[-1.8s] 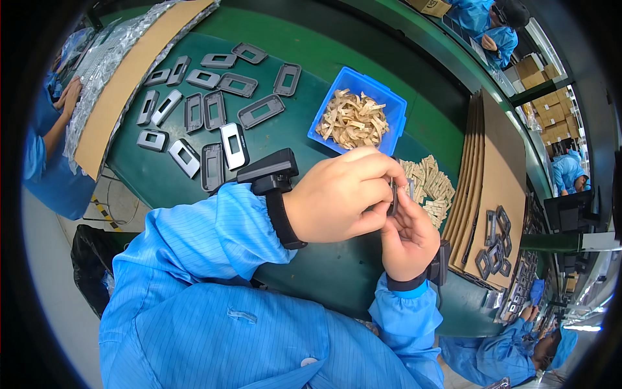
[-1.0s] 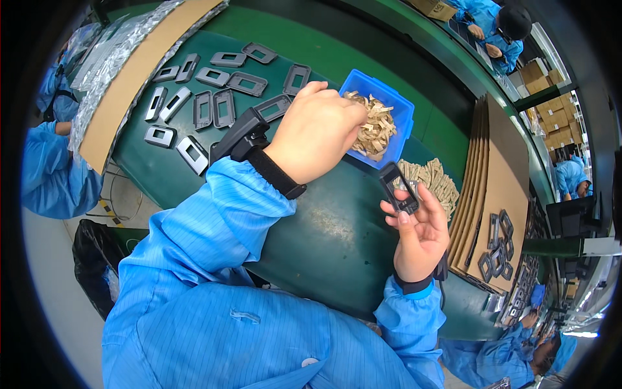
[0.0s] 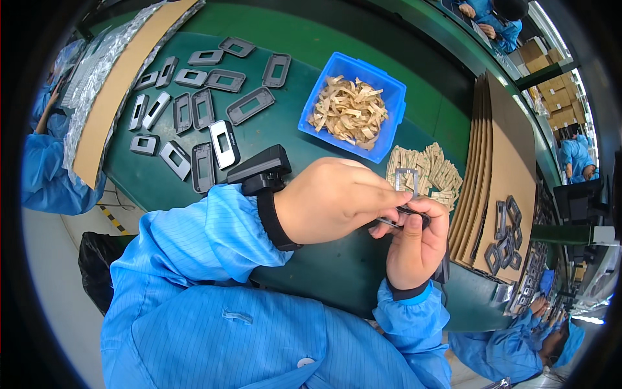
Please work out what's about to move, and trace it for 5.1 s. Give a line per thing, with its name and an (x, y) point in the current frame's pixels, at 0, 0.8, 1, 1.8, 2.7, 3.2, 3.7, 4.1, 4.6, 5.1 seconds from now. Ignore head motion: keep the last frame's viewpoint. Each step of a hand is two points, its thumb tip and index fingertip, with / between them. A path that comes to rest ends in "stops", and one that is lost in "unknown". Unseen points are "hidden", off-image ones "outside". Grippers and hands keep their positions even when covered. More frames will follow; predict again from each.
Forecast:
dark plastic housing with window: (400, 218) (396, 220) (397, 213) (372, 213) (531, 234) hidden hidden hidden hidden hidden
dark plastic housing with window: (251, 106) (251, 106) (251, 106) (251, 106) (255, 103) (342, 235) (345, 241) stops
thin black adhesive frame: (407, 183) (407, 183) (407, 183) (407, 183) (407, 183) (407, 183) (403, 183) (404, 187) (405, 190) (404, 195)
left hand: (380, 212)/(410, 193) (378, 207)/(406, 200) (375, 202)/(402, 194) (387, 197)/(356, 195) (250, 121)/(243, 110) (322, 249)/(320, 246) (398, 174)/(393, 167) (391, 172)/(390, 170) (394, 190)/(400, 178) (389, 199)/(395, 176)
right hand: (412, 215)/(410, 203) (422, 214)/(411, 206) (430, 207)/(414, 194) (405, 202)/(385, 183) (528, 226)/(533, 227) (428, 192)/(434, 183) (407, 187)/(415, 182) (410, 191)/(417, 184) (411, 200)/(417, 200) (412, 193)/(419, 180)

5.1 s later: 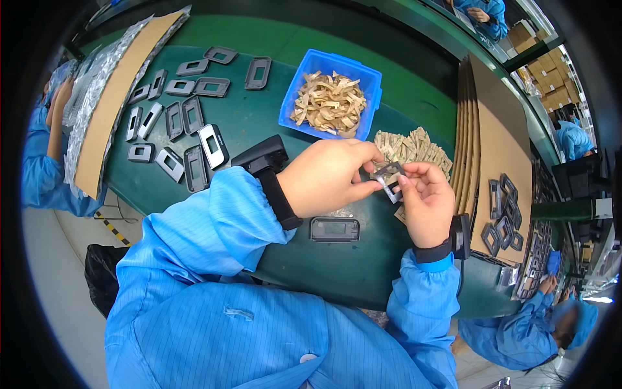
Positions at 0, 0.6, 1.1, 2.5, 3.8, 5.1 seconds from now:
thin black adhesive frame: (391, 181) (402, 177) (404, 181) (396, 174) (389, 178) (397, 180)
left hand: (374, 185)/(378, 162) (374, 181)/(385, 163) (378, 185)/(380, 169) (374, 182)/(377, 179) (363, 185)/(358, 179) (363, 181)/(367, 182)
right hand: (400, 179)/(405, 165) (421, 175)/(404, 168) (403, 181)/(396, 176) (388, 186)/(393, 177) (389, 188)/(397, 184) (390, 191)/(399, 190)

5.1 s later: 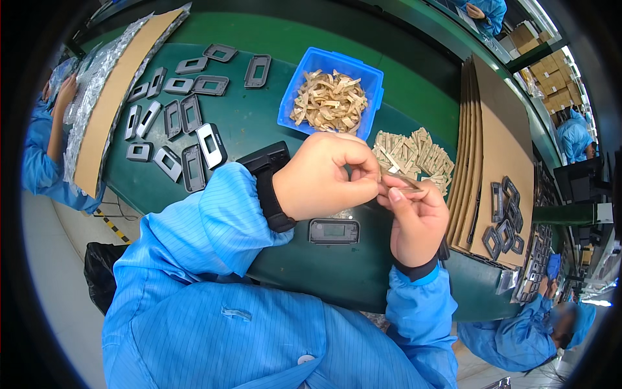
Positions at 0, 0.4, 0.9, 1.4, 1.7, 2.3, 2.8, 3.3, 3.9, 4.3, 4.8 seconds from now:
thin black adhesive frame: (398, 182) (396, 182) (383, 184) (383, 184) (382, 191) (390, 196) (392, 177) (398, 177) (392, 179) (391, 168) (370, 196)
left hand: (364, 182)/(368, 184) (365, 178)/(366, 178) (379, 183)/(374, 184) (369, 178)/(368, 179) (366, 179)/(366, 180) (369, 203)/(373, 192) (333, 105)/(331, 102) (372, 176)/(383, 161) (353, 211)/(367, 196) (317, 255)/(323, 246) (317, 254)/(321, 244)
right hand: (391, 193)/(400, 193) (385, 194)/(397, 190) (389, 197)/(397, 200) (380, 201)/(390, 202) (399, 196)/(404, 196) (380, 202)/(382, 195) (406, 186)/(405, 185) (400, 192)/(403, 181) (408, 187)/(411, 175) (409, 180)/(414, 165) (390, 193)/(391, 182)

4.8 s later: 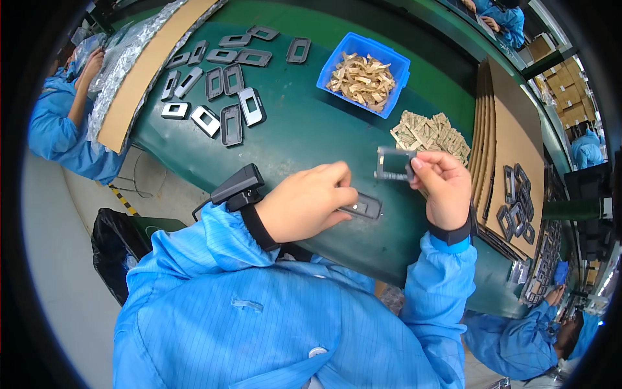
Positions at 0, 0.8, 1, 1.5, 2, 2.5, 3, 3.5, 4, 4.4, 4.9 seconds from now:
dark plastic housing with window: (359, 204) (353, 202) (354, 201) (353, 203) (352, 202) (357, 201) (358, 196) (353, 202) (357, 203) (385, 167) (403, 139)
thin black adhesive frame: (396, 164) (359, 199) (359, 199) (359, 201) (357, 201) (358, 204) (362, 194) (356, 199) (357, 201) hidden hidden
left hand: (342, 217)/(348, 206) (334, 218)/(343, 195) (333, 218)/(349, 193) (335, 218)/(348, 196) (329, 221)/(344, 207) (341, 234)/(345, 224) (354, 211)/(350, 199) (355, 182)/(356, 174) (357, 190)/(357, 178) (404, 133)/(404, 120) (402, 124)/(408, 127)
right hand: (414, 163)/(414, 153) (376, 206)/(381, 198) (378, 206)/(384, 197) (374, 207)/(380, 199) (372, 205)/(378, 197) (372, 203)/(375, 199) (379, 196)/(383, 198) (374, 190)/(379, 199) (368, 195)/(376, 191) (399, 149)/(401, 137) (426, 137)/(423, 133)

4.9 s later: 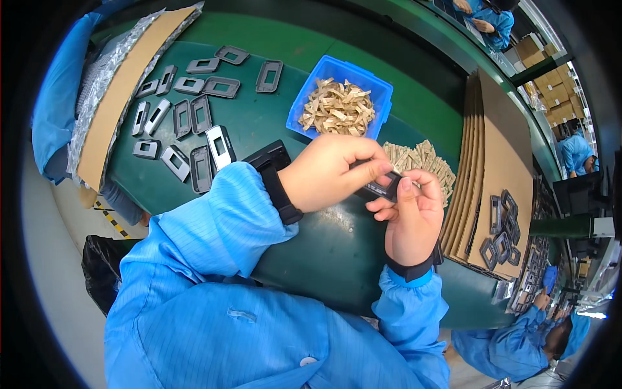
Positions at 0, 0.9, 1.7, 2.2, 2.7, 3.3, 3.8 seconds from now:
dark plastic housing with window: (382, 185) (389, 168) (393, 191) (395, 198) (390, 194) (383, 195) (382, 181)
left hand: (382, 167)/(388, 167) (375, 162)/(375, 158) (383, 191)/(396, 175) (381, 192)/(404, 179) (374, 183)/(386, 176) (385, 173)/(375, 169) (370, 159)/(377, 145)
right hand: (407, 179)/(404, 172) (383, 195)/(407, 188) (405, 193)/(404, 183) (409, 201)/(406, 188) (426, 185)/(410, 178) (380, 191)/(376, 176) (383, 197)/(393, 170)

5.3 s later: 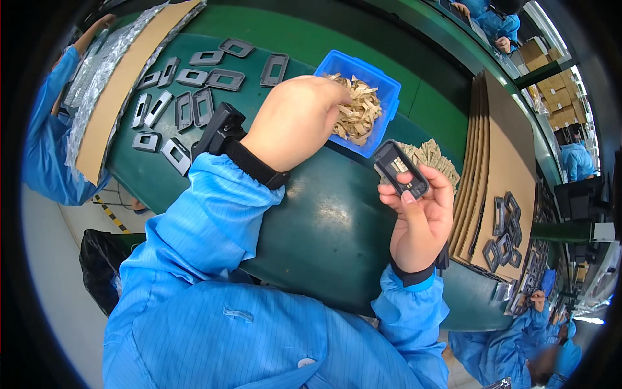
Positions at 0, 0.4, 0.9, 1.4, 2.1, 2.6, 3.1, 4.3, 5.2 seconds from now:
dark plastic housing with window: (400, 171) (399, 192) (401, 198) (394, 192) (463, 211) (531, 245) hidden hidden hidden
dark plastic housing with window: (197, 151) (197, 151) (197, 151) (197, 151) (197, 151) (200, 168) (305, 248) (333, 237) (333, 237)
adhesive frame with tan paper backing: hidden hidden hidden hidden hidden hidden hidden (405, 172) (396, 183)
left hand: (337, 103)/(346, 93) (386, 189)/(401, 170) (386, 189)/(403, 175) (378, 181)/(381, 177) (338, 172)/(342, 164) (201, 192)/(197, 169) (311, 264)/(302, 246) (393, 179)/(390, 176) (360, 211)/(368, 190)
right hand: (404, 193)/(420, 165) (411, 189)/(415, 180) (416, 190)/(417, 185) (435, 183)/(411, 171) (474, 223)/(482, 216) (528, 237)/(531, 236) (405, 201)/(415, 186) (402, 182)/(411, 176) (410, 183)/(410, 179)

